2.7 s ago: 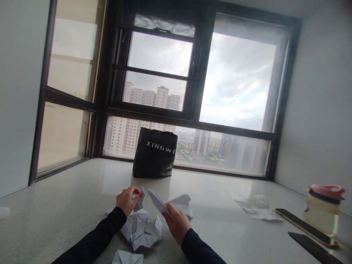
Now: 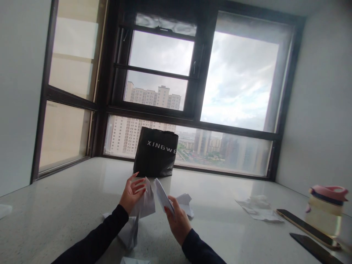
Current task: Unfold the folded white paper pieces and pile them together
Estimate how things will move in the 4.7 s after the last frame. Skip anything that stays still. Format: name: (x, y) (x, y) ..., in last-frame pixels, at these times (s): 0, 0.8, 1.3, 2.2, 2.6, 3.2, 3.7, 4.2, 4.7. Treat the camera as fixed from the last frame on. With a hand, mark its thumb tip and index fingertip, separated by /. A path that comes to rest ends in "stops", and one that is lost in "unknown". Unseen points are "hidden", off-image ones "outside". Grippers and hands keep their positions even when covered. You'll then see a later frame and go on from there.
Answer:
long folded white paper plane: (163, 197) (165, 195) (167, 196) (161, 199) (159, 199) (160, 205) (158, 203) (160, 212) (159, 216)
slim folded white paper plane: (144, 201) (123, 234) (154, 192) (152, 202) (152, 197) (152, 202) hidden hidden hidden
left hand: (146, 189)/(139, 175) (115, 231)/(118, 221) (149, 194)/(146, 196) (153, 215)/(153, 202) (158, 217)/(157, 205) (159, 212)/(160, 212) (154, 204)/(149, 188) (155, 212)/(162, 203) (155, 209)/(159, 205)
right hand: (168, 209)/(166, 200) (168, 208)/(167, 203) (167, 206)/(167, 207) (159, 218)/(162, 206) (158, 216)/(160, 202) (160, 215)/(160, 208) (165, 213)/(160, 206) (163, 218)/(158, 212) (163, 216)/(158, 210)

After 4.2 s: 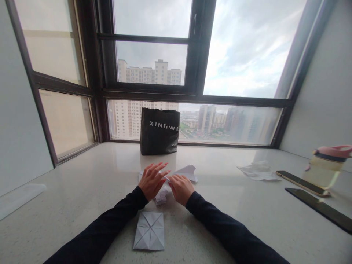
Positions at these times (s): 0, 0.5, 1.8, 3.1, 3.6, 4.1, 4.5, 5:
long folded white paper plane: (168, 180) (165, 183) (164, 180) (164, 180) (166, 179) (163, 175) (163, 174) (164, 178)
left hand: (163, 180)/(169, 173) (163, 178)/(166, 175) (160, 177)/(160, 180) (154, 185)/(164, 177) (162, 185)/(166, 175) (151, 171)/(154, 164) (158, 174)/(157, 168) (159, 178)/(161, 173)
right hand: (171, 184)/(166, 180) (170, 183)/(166, 179) (169, 182)/(170, 183) (171, 182)/(169, 181) (172, 183)/(170, 179) (173, 178)/(170, 176) (174, 175)/(173, 176) (172, 182)/(172, 184)

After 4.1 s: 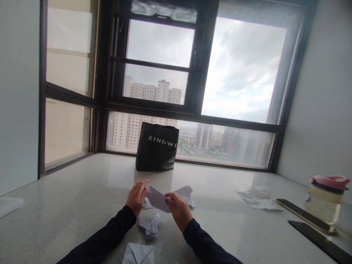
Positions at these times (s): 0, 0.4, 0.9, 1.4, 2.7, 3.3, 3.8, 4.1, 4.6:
long folded white paper plane: (158, 199) (159, 198) (159, 203) (161, 203) (163, 206) (185, 215) (191, 216) stops
tiny folded white origami piece: (145, 192) (145, 192) (145, 192) (145, 192) (145, 192) hidden hidden hidden (144, 183)
left hand: (145, 190)/(149, 182) (151, 195)/(152, 187) (153, 200)/(156, 194) (157, 203)/(160, 200) (157, 206)/(152, 207) (149, 194)/(146, 201) (151, 210)/(152, 198) (150, 204)/(154, 200) (142, 187)/(145, 186)
right hand: (168, 200)/(165, 198) (170, 198)/(168, 198) (166, 206)/(166, 207) (164, 206)/(165, 209) (168, 202)/(169, 203) (195, 212)/(196, 213) (190, 195)/(190, 188) (160, 209)/(160, 196) (158, 215)/(154, 200)

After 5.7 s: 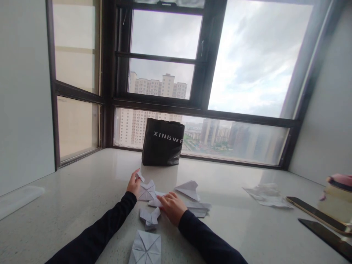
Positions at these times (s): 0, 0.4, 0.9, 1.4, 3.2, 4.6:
large square white origami: (146, 249) (146, 249) (146, 249) (146, 249) (143, 252) (165, 189)
small square white origami: (157, 199) (166, 188) (169, 182) (162, 191) (149, 178) hidden
small square white origami: (146, 192) (146, 192) (148, 184) (154, 189) hidden hidden
right hand: (161, 207)/(156, 198) (175, 186)/(172, 181) (173, 187)/(174, 181) (168, 191)/(167, 195) outside/(141, 239) (169, 192)/(173, 179)

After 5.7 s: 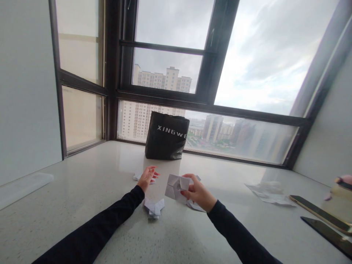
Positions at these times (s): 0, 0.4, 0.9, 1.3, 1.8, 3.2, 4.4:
large square white origami: (178, 188) (206, 218) (208, 218) stops
winged white origami piece: (155, 208) (155, 208) (155, 208) (156, 206) (171, 181) (161, 189) (172, 186)
tiny folded white origami piece: (137, 176) (137, 176) (152, 179) (152, 174) (140, 178) (146, 177) (161, 178)
left hand: (154, 169)/(156, 168) (146, 173)/(148, 166) (153, 185)/(152, 179) (152, 170)/(154, 173) (166, 179)/(165, 179) (145, 182)/(145, 169) (166, 185)/(166, 183)
right hand: (182, 192)/(183, 180) (212, 222)/(206, 192) (191, 209)/(182, 197) (154, 218)/(156, 205) (172, 186)/(174, 183) (162, 197)/(163, 199) (171, 187)/(176, 178)

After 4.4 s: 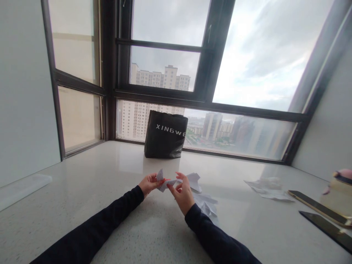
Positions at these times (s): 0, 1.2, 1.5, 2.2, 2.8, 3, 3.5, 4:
long folded white paper plane: (203, 199) (203, 199) (203, 199) (203, 199) (203, 199) (203, 199) (190, 197) (188, 191)
triangular white paper plane: (193, 182) (193, 182) (193, 182) (186, 181) (183, 176) (186, 175) stops
left hand: (164, 183)/(164, 181) (166, 191)/(165, 185) (166, 190)/(165, 184) stops
right hand: (170, 185)/(175, 176) (168, 193)/(167, 186) (181, 175)/(178, 172) (192, 185)/(183, 181) (188, 177)/(181, 174) (187, 182)/(184, 178) (195, 208)/(188, 190) (195, 200)/(187, 187)

